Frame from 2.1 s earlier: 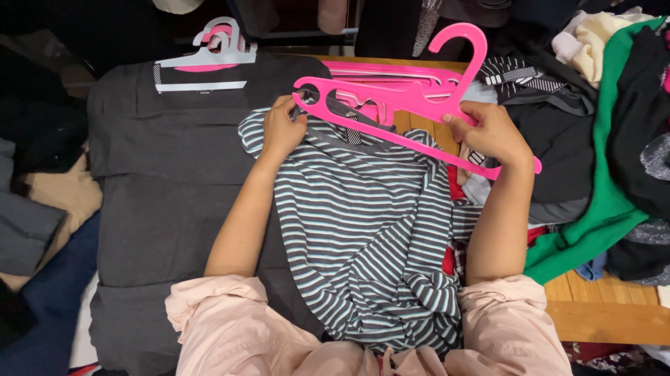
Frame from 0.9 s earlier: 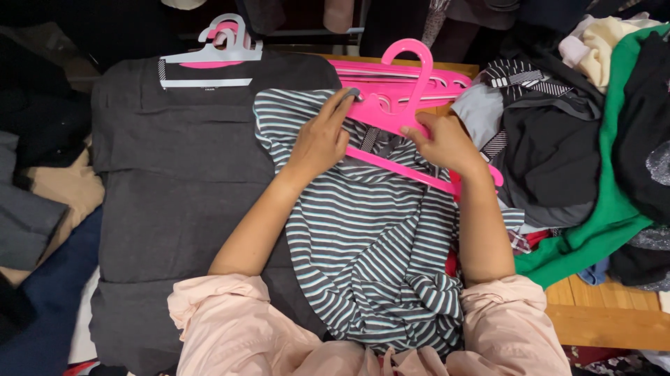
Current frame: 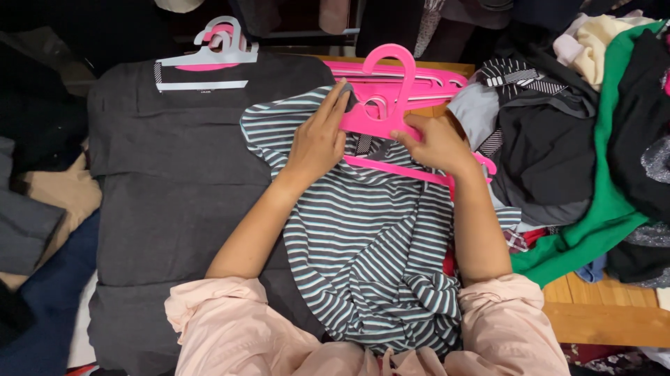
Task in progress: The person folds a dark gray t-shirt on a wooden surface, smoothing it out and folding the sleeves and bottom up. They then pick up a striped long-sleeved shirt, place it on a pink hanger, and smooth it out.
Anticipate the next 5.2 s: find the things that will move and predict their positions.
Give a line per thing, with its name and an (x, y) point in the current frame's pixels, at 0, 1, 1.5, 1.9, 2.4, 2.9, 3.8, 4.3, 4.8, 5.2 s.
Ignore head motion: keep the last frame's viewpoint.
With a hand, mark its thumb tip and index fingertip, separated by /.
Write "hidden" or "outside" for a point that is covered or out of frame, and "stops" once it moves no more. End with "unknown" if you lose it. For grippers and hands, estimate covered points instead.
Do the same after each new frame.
striped long-sleeved shirt: (370, 232) (364, 231) (367, 234) (359, 232) (362, 219) (365, 214) (368, 227) stops
pink plastic hanger: (379, 126) (373, 129) (373, 122) (362, 98) (365, 92) (359, 92) (374, 110) (371, 110) (372, 117) (367, 111)
left hand: (337, 128)/(350, 93) (323, 108)/(326, 104) (347, 127)/(328, 118) (338, 111)/(315, 109) (331, 109)/(310, 104) (328, 108)/(307, 104) (342, 121)/(324, 110) (338, 117)/(323, 108) (339, 121)/(326, 112) (332, 115)/(324, 108)
right hand: (393, 135)/(405, 137) (391, 136)/(401, 135) (387, 127)/(391, 112) (375, 146)/(372, 145) (417, 114)/(418, 111) (459, 87)/(462, 81) (414, 118)/(415, 96) (423, 106)/(416, 104) (418, 119)/(416, 114) (439, 123)/(438, 111)

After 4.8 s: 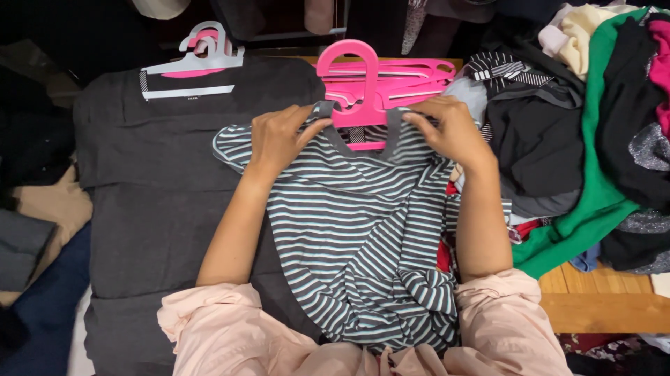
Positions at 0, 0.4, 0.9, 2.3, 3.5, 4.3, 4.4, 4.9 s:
striped long-sleeved shirt: (358, 230) (356, 227) (361, 209) (362, 203) (380, 211) (372, 219) (371, 219) (369, 225)
pink plastic hanger: (359, 117) (354, 111) (379, 74) (365, 81) (340, 136) stops
left hand: (327, 122)/(313, 114) (319, 116)/(311, 109) (250, 89)/(244, 80) (257, 101)/(262, 94) (349, 143)/(352, 130) (292, 128)/(270, 127) (279, 139)/(257, 143) (244, 136)/(234, 125)
right hand: (406, 117)/(404, 112) (426, 120)/(426, 108) (467, 94)/(472, 84) (423, 97)/(433, 80) (364, 73)/(359, 71) (358, 85)/(353, 86) (356, 87)/(351, 88) (350, 103)/(345, 103)

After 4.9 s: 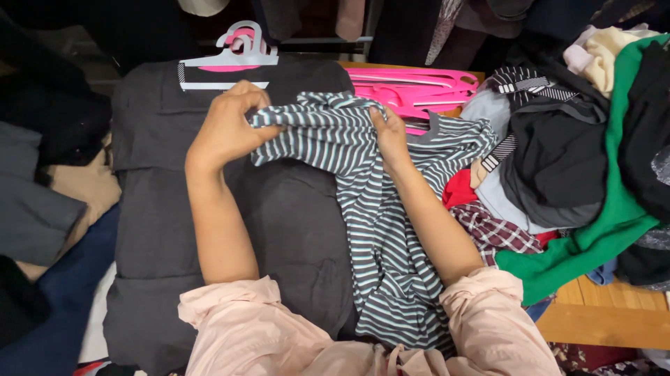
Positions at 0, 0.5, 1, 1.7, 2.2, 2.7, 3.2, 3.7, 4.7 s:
striped long-sleeved shirt: (387, 225) (391, 225) (392, 229) (393, 224) (394, 233) (393, 233) (395, 227) (394, 212) (398, 229)
left hand: (276, 130)/(268, 118) (278, 108)/(282, 93) (332, 156)/(331, 139) (109, 90)/(102, 63) (250, 80)/(259, 67) (352, 143)/(350, 86) (347, 151)/(348, 149) (329, 140)/(335, 136) (368, 157)/(353, 158)
right hand: (374, 107)/(369, 107) (353, 128)/(355, 118) (366, 139)/(367, 130) (385, 118)/(384, 117) (332, 156)/(326, 136) (374, 133)/(391, 94) (368, 145)/(365, 137) (332, 231)/(333, 228) (406, 135)/(399, 128)

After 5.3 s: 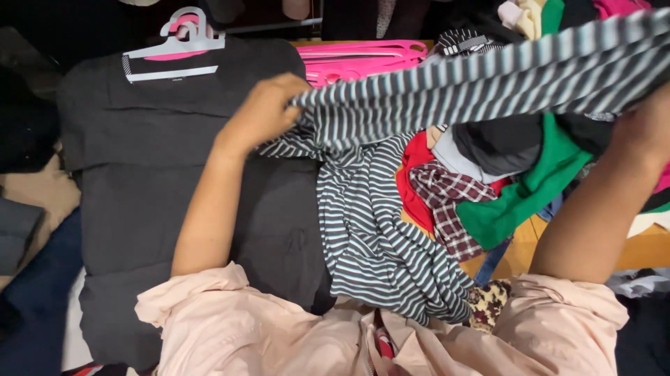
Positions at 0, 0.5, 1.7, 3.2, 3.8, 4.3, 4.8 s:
striped long-sleeved shirt: (372, 204) (373, 205) (347, 206) (326, 181) (351, 188) (343, 185) (344, 188)
pink plastic hanger: (333, 81) (333, 81) (341, 107) (309, 53) stops
left hand: (292, 110)/(313, 99) (259, 141)/(242, 148) (290, 141)/(280, 122) (345, 110)/(336, 103) (403, 159)/(430, 124) (394, 141)/(403, 114) (393, 161)/(407, 110)

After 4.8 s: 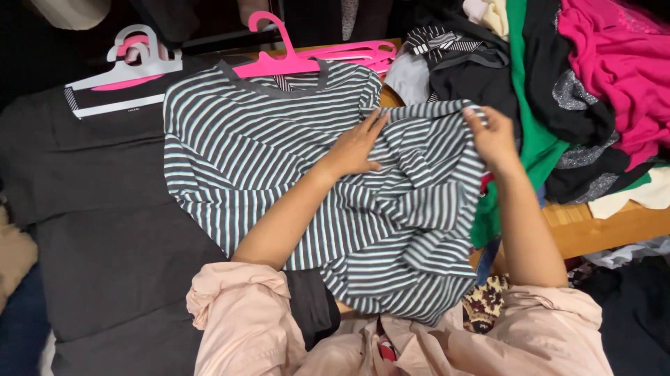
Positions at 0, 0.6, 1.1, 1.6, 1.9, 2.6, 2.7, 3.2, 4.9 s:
striped long-sleeved shirt: (333, 201) (339, 202) (341, 195) (340, 196) (333, 184) (325, 181) (322, 180) (324, 176) (246, 181)
pink plastic hanger: (277, 67) (277, 67) (277, 67) (277, 67) (277, 67) (286, 73) (287, 60) (272, 41) (207, 28)
left hand: (379, 168)/(388, 114) (388, 169)/(398, 132) (377, 167)/(383, 139) (374, 166)/(378, 141) (320, 104)/(310, 77) (225, 90)/(219, 78) (220, 83)/(216, 68) (242, 60)/(222, 39) (3, 218)/outside
right hand: (464, 113)/(462, 113) (444, 147)/(440, 139) (643, 52)/outside (541, 95)/(538, 84) (638, 56)/(634, 71) (340, 84)/(342, 59) (328, 76)/(330, 48) (317, 48)/(314, 18) unknown

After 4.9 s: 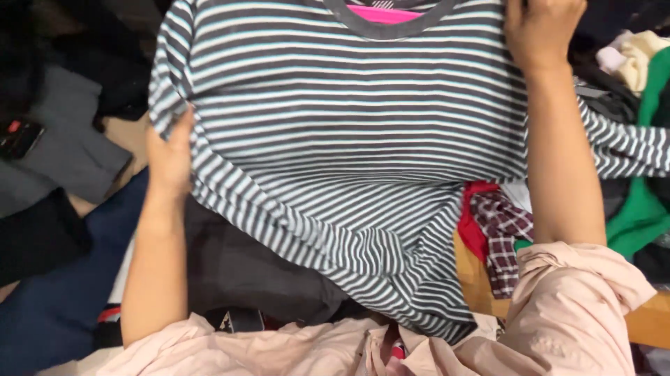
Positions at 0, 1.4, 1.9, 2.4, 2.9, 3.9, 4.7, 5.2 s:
striped long-sleeved shirt: (356, 146) (295, 149) (303, 153) (282, 145) (286, 155) (308, 157) (299, 143) (299, 137)
pink plastic hanger: (382, 10) (283, 27) (290, 33) stops
left hand: (191, 108)/(181, 92) (216, 65)/(213, 39) (258, 83)/(247, 55) (275, 206)/(278, 176) (202, 217)/(203, 206) (307, 170)/(310, 146) (242, 204)/(246, 183) (300, 216)/(302, 201)

